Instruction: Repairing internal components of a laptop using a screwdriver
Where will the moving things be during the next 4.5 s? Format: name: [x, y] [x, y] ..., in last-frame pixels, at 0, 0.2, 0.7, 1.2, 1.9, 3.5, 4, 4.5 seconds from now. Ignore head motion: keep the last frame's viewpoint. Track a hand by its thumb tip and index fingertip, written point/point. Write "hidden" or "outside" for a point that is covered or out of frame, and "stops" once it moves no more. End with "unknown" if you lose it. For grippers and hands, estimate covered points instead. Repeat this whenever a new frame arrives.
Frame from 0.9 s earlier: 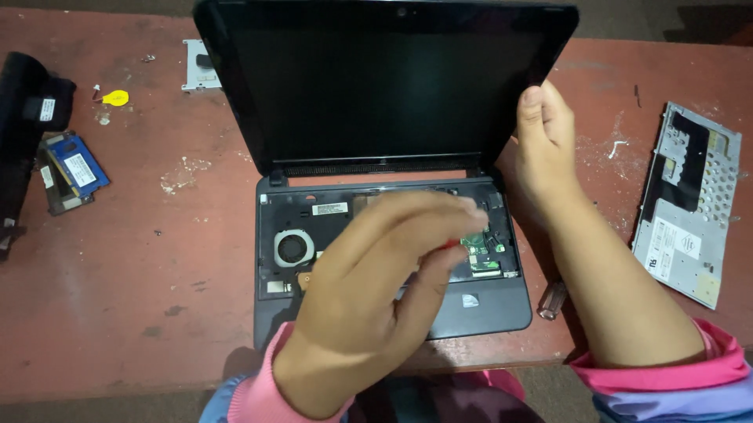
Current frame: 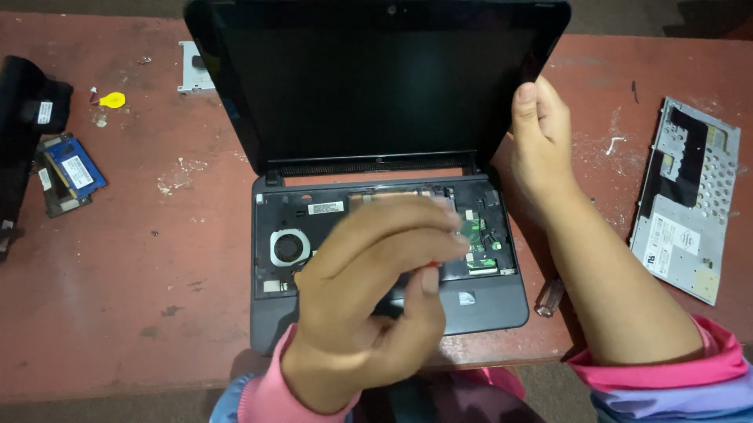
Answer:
yellow screwdriver with red cap: [432, 263] [421, 269] [413, 249] [426, 228] [433, 237] [586, 280] [579, 326] [565, 417]
left hand: [432, 262]/[460, 243] [466, 262]/[449, 242] [424, 247]/[445, 227] [428, 233]/[445, 199] [444, 236]/[462, 214] [197, 272]/[217, 265] [397, 414]/[381, 397] [420, 405]/[385, 396]
right hand: [525, 87]/[502, 101] [525, 87]/[499, 96] [525, 87]/[503, 101] [524, 88]/[500, 95] [525, 87]/[496, 82] [610, 264]/[589, 253] unknown

